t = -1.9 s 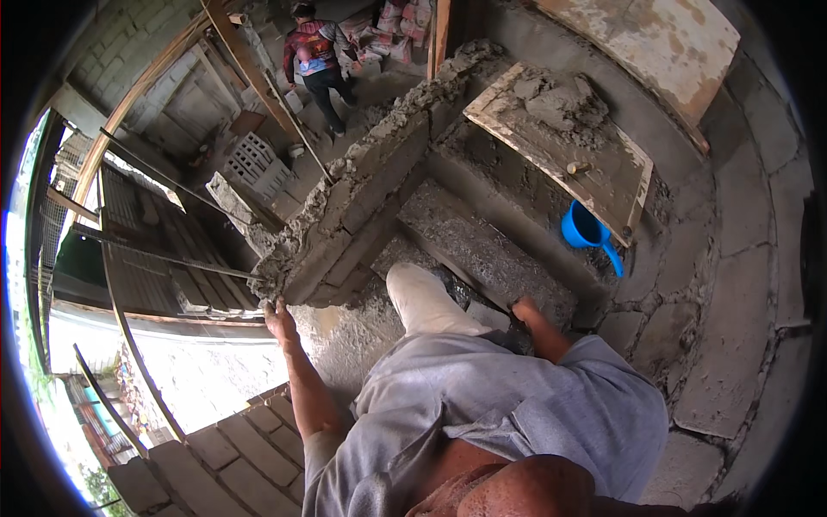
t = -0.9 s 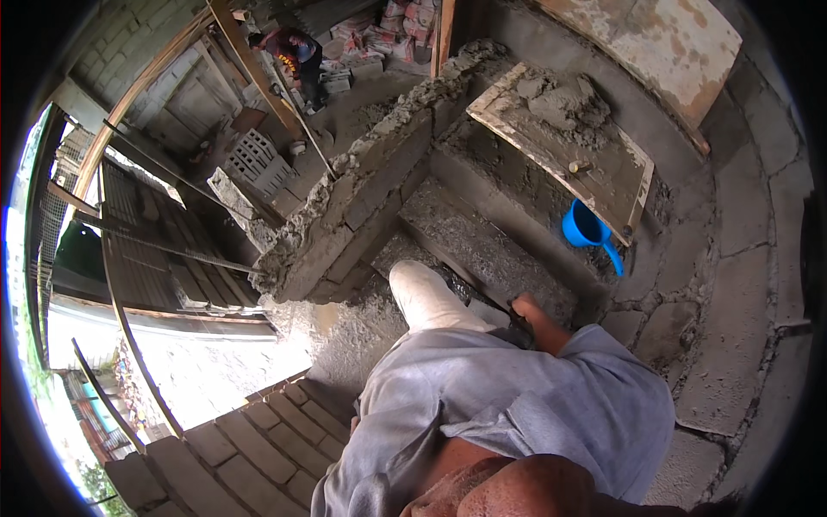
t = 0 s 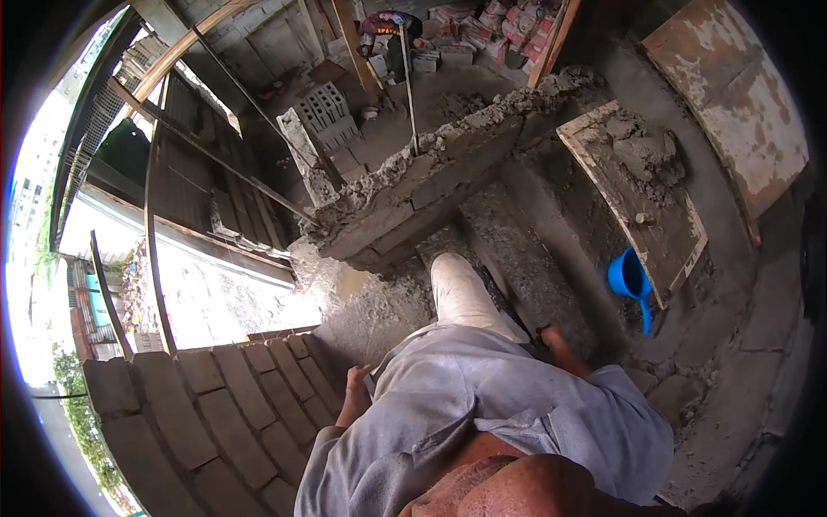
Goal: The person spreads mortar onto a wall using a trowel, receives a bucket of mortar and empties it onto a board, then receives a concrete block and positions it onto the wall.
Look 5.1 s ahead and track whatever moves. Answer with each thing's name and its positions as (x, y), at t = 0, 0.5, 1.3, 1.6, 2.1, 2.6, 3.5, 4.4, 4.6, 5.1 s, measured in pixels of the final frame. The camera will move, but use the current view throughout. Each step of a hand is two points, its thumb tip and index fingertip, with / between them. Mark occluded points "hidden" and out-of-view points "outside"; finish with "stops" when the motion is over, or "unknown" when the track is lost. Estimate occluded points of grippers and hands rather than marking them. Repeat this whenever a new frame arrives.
gray hollow concrete block: hidden hidden hidden hidden hidden hidden hidden (275, 261) (265, 295) (251, 302)
left hand: (356, 376)/(364, 365) (362, 361)/(362, 366) (369, 356)/(365, 358) (372, 350)/(370, 349) (388, 306)/(383, 303) (385, 278)/(392, 277) (340, 335)/(343, 332) (301, 320)/(306, 321) (258, 313)/(253, 320) (222, 313)/(222, 317)
right hand: (535, 327)/(540, 329) (524, 304)/(523, 306) (530, 307)/(529, 306) (535, 317)/(536, 315) (536, 307)/(534, 307) (533, 297)/(531, 300) (521, 281)/(519, 284) (526, 275)/(526, 279) (520, 266)/(519, 269) (493, 260)/(493, 264)

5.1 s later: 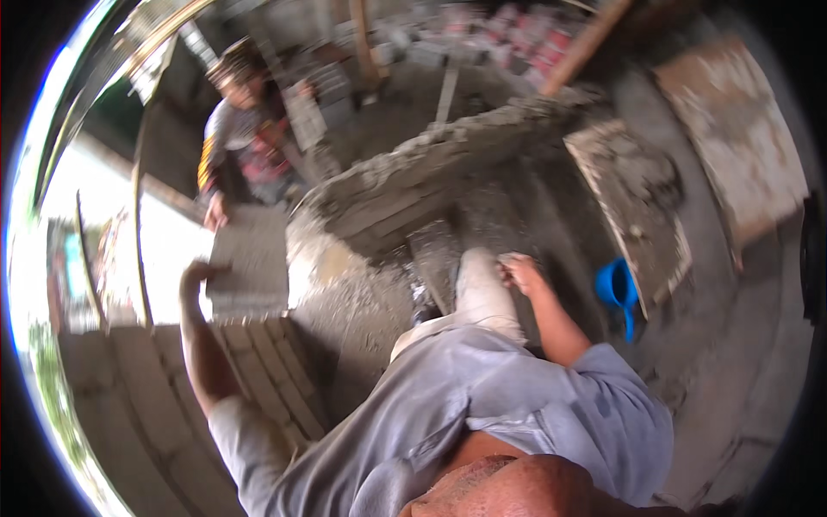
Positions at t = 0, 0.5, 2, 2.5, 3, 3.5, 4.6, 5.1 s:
gray hollow concrete block: (248, 262) (284, 280) (480, 255) (540, 222) (575, 213) (589, 220) (609, 101) (588, 85)
left hand: (218, 270)/(216, 275) (273, 280)/(257, 275) (483, 269)/(482, 255) (519, 210)/(525, 213) (548, 166)/(545, 168) (541, 230)/(555, 245) (637, 94)/(628, 65) (623, 88)/(619, 72)
right hand: (499, 254)/(498, 258) (529, 269)/(526, 271) (491, 277)/(508, 247) (534, 244)/(541, 242) (560, 235)/(571, 253) (598, 222)/(606, 248) (618, 115)/(600, 120) (597, 107)/(587, 113)

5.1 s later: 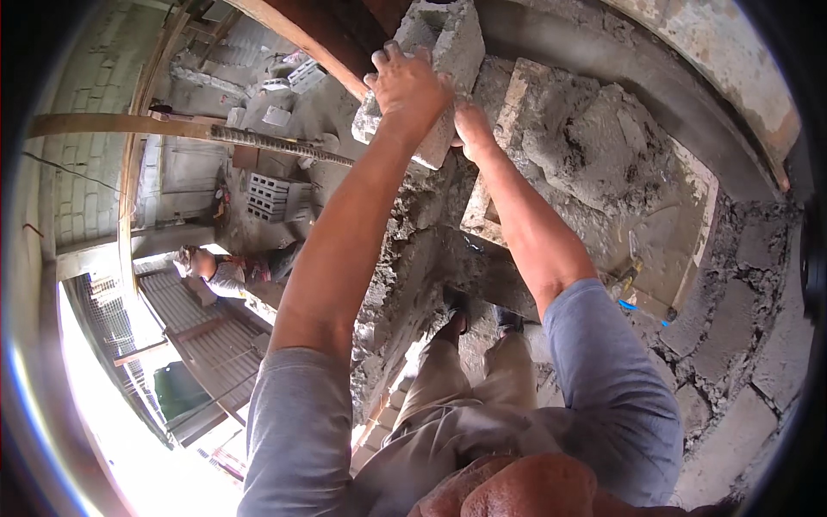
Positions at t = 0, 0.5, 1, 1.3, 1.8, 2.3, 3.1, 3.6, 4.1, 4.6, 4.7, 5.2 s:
gray hollow concrete block: (429, 75) (444, 63) (443, 55) (439, 63) (442, 59) (449, 58) (439, 65) (445, 56) (453, 60) (475, 59) (458, 73) (449, 64)
left hand: (463, 73)/(434, 46) (442, 101)/(411, 81) (456, 88)/(437, 82) (443, 89)/(419, 75) (445, 95)/(418, 94) (455, 89)/(429, 86) (471, 134)/(431, 81) (460, 118)/(392, 75) (474, 132)/(387, 93) (447, 103)/(443, 110) (469, 110)/(465, 119) (466, 85)/(471, 86)
right hand: (466, 92)/(466, 100) (462, 80)/(458, 92) (477, 68)/(469, 90) (505, 87)/(496, 98) (588, 238)/(562, 228) (610, 250)/(580, 234) (510, 193)/(522, 176) (610, 191)/(612, 179) (460, 60)/(486, 68) (454, 69)/(467, 63) (480, 67)/(490, 68) (479, 57)/(496, 60)

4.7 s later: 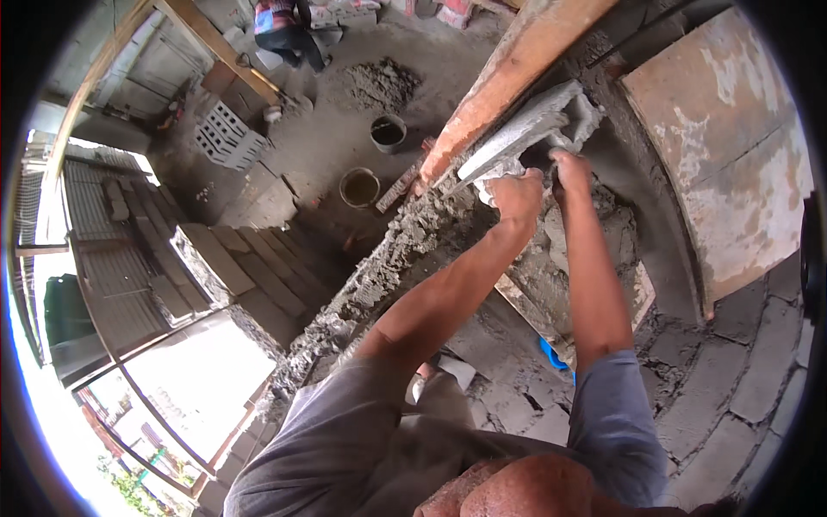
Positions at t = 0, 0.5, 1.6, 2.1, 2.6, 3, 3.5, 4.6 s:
gray hollow concrete block: (532, 136) (533, 126) (549, 120) (549, 125) (546, 123) (542, 119) (551, 120) (535, 131)
left hand: (521, 168)/(510, 172) (543, 154)/(539, 153) (546, 155)/(529, 142) (547, 150)/(526, 135) (542, 149)/(519, 133) (539, 153)/(522, 144) (540, 152)/(522, 144) (539, 149)/(523, 129)
right hand: (556, 146)/(558, 148) (560, 138)/(565, 145) (621, 181)/(619, 178) (588, 278)/(611, 256) (621, 239)/(630, 236) (545, 144)/(530, 152) (555, 131)/(543, 139) (574, 328)/(564, 336)

